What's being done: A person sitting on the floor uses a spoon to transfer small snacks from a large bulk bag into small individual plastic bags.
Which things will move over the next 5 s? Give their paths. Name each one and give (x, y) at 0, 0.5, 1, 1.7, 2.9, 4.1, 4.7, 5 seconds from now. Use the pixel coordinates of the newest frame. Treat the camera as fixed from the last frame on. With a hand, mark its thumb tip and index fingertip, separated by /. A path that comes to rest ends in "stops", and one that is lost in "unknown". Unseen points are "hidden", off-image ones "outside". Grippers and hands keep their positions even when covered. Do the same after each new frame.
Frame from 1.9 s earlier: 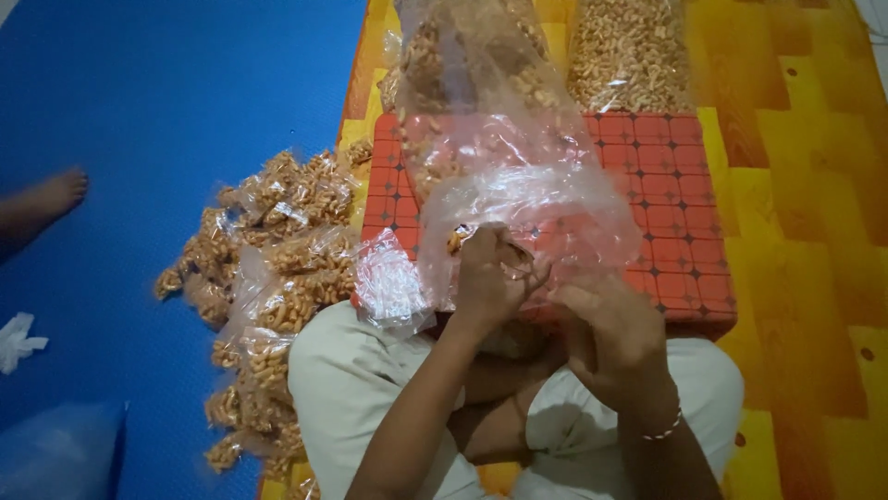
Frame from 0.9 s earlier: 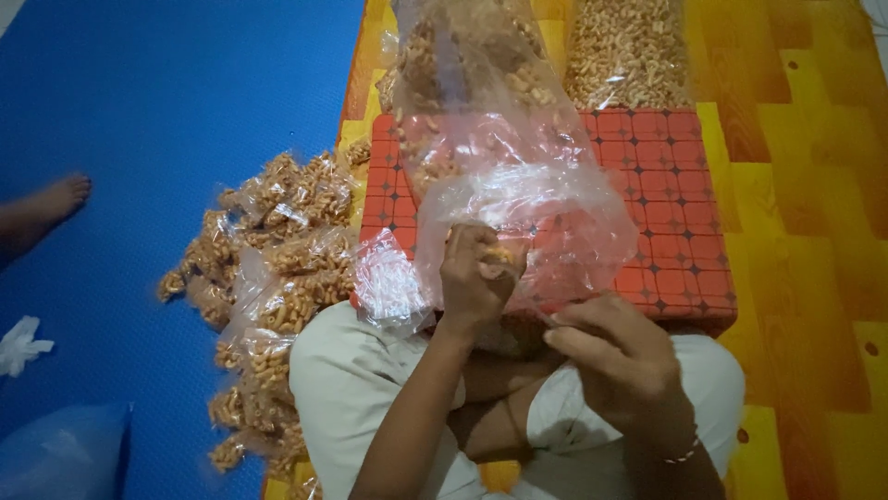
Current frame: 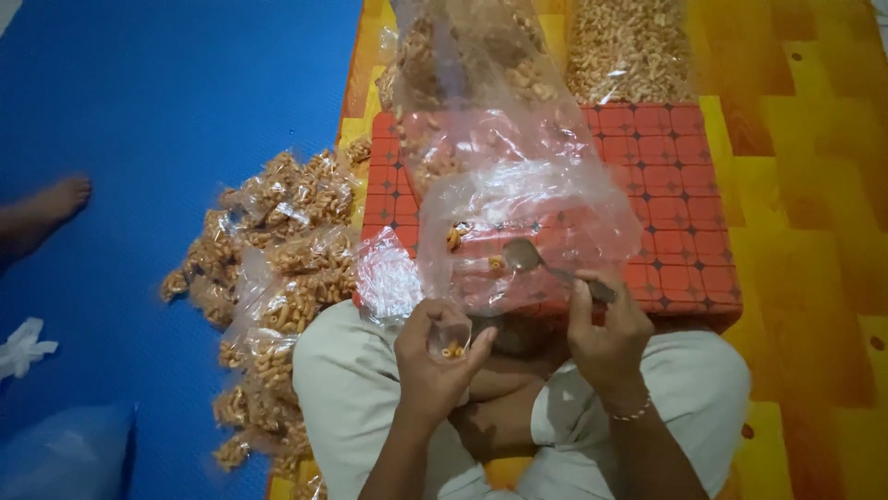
metal spoon: (558, 272) (552, 273) (534, 313) (526, 244) (544, 234) (514, 247) (545, 253) (544, 311)
small clear plastic bag: (450, 340) (459, 319) (466, 313) (461, 320) (468, 321) (469, 325) (466, 316) (471, 313)
left hand: (487, 334)/(455, 326) (495, 315)/(455, 304) (506, 312)/(466, 295) (498, 318)/(463, 303) (500, 314)/(470, 306) (504, 319)/(473, 315) (498, 313)/(464, 298) (495, 317)/(462, 292)
right hand: (581, 287)/(585, 272) (585, 269)/(583, 260) (574, 338)/(574, 338) (549, 247)/(551, 246) (548, 243)/(544, 238) (525, 256)/(518, 252) (577, 260)/(577, 250) (588, 324)/(580, 307)

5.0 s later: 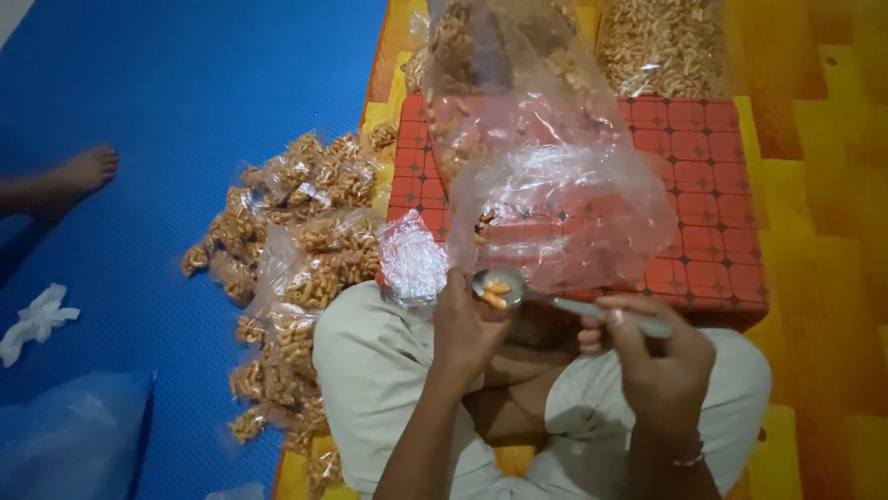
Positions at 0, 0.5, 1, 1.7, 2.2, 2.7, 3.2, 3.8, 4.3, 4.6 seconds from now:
metal spoon: (569, 306) (528, 351) (568, 313) (550, 204) (566, 204) (625, 294) (584, 280) (542, 232) (576, 240) (607, 280)
small clear plastic bag: (491, 306) (489, 308) (485, 311) (478, 314) (484, 311) (513, 293) (505, 300) (500, 309) (500, 306) (506, 302)
left hand: (514, 310)/(483, 284) (513, 305)/(492, 298) (507, 307)/(483, 288) (511, 313)/(481, 297) (520, 314)/(491, 300) (541, 314)/(528, 271) (528, 301)/(514, 272) (537, 309)/(505, 297) (532, 308)/(498, 291) (527, 312)/(497, 293)
right hand: (613, 320)/(606, 303) (569, 406)/(546, 378) (609, 345)/(601, 328) (567, 188)/(558, 199) (601, 203)/(591, 204) (681, 294)/(668, 287) (618, 303)/(614, 281) (560, 236)/(548, 231) (612, 242)/(604, 237) (663, 269)/(641, 268)

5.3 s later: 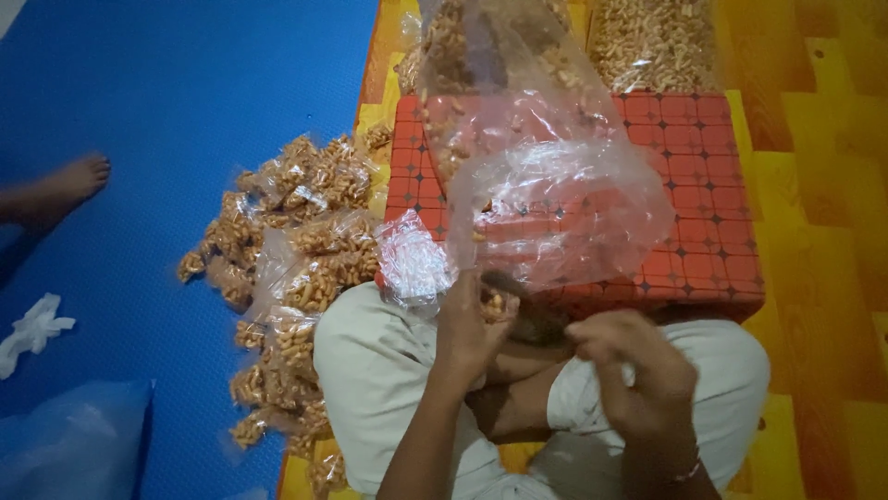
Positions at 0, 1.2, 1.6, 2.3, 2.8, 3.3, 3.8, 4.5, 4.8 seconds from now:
metal spoon: (566, 333) (534, 227) (544, 235) (528, 332) (556, 251) (514, 243) (575, 263) (548, 334) (552, 258)
left hand: (511, 306)/(493, 281) (523, 309)/(487, 264) (518, 313)/(486, 270) (516, 311)/(493, 296) (516, 305)/(489, 288) (519, 310)/(495, 289) (515, 309)/(488, 290) (507, 324)/(492, 280) (513, 320)/(471, 261)
right hand: (585, 345)/(576, 332) (555, 227)/(548, 227) (575, 233)/(566, 235) (544, 351)/(534, 338) (557, 267)/(562, 256) (506, 259)/(509, 247) (617, 271)/(604, 260) (583, 371)/(578, 357) (558, 279)/(563, 269)

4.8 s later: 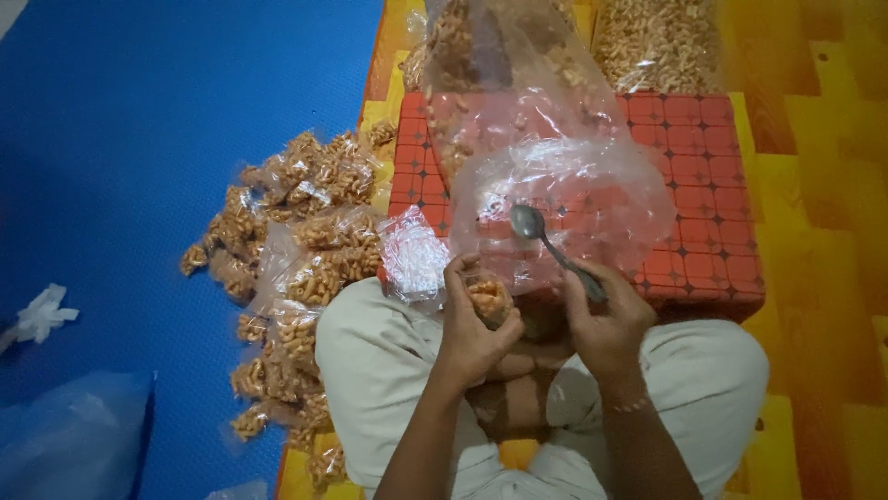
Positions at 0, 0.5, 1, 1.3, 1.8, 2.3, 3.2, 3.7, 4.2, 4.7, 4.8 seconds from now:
metal spoon: (558, 256) (516, 240) stops
small clear plastic bag: (487, 299) (513, 303) (527, 318) (541, 324) (544, 332) (547, 337) (453, 360) (301, 372) hidden hidden hidden
small clear plastic bag: hidden hidden hidden hidden hidden hidden hidden hidden (422, 265) (468, 351) (486, 332)
left hand: (518, 316)/(476, 257) (534, 325)/(509, 263) (555, 345)/(534, 302) (536, 312)/(541, 301) (541, 322)/(544, 316) (544, 331)/(545, 323) (438, 359)/(434, 355) (284, 364)/(284, 357) (305, 394)/(305, 390) (457, 355)/(472, 346) (471, 345)/(490, 333)
right hand: (564, 276)/(569, 266) (533, 311)/(537, 282) (551, 297)/(550, 291) (558, 308)/(550, 299) (552, 316)/(542, 307) (556, 330)/(546, 327) (515, 364)/(538, 363) (454, 335)/(445, 309) (444, 292)/(428, 271) (496, 362)/(482, 344) (514, 341)/(504, 321)

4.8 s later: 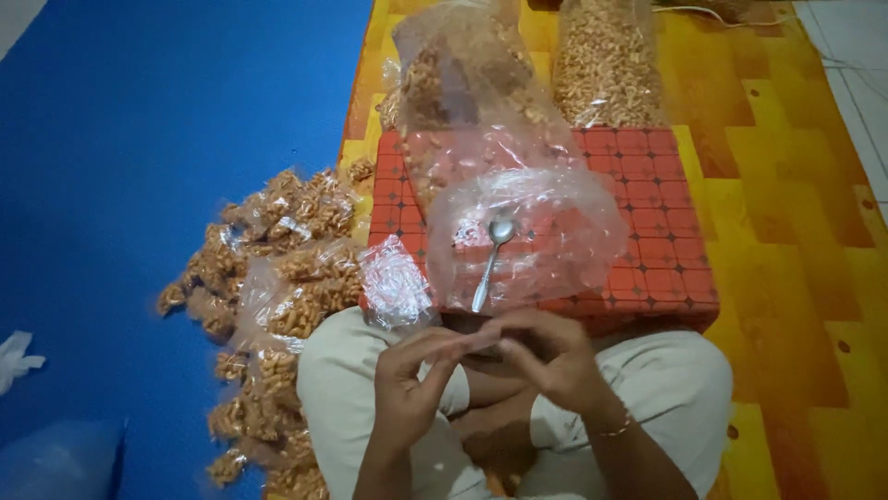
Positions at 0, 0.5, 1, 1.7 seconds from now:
small clear plastic bag: (475, 342) (508, 344) (509, 347) (502, 365)
left hand: (461, 353)/(479, 341) (506, 354)/(509, 334) (498, 365)/(512, 342) (496, 372)/(488, 367)
right hand: (502, 351)/(491, 332) (533, 345)/(513, 329) (529, 350)/(525, 331) (538, 369)/(514, 364)

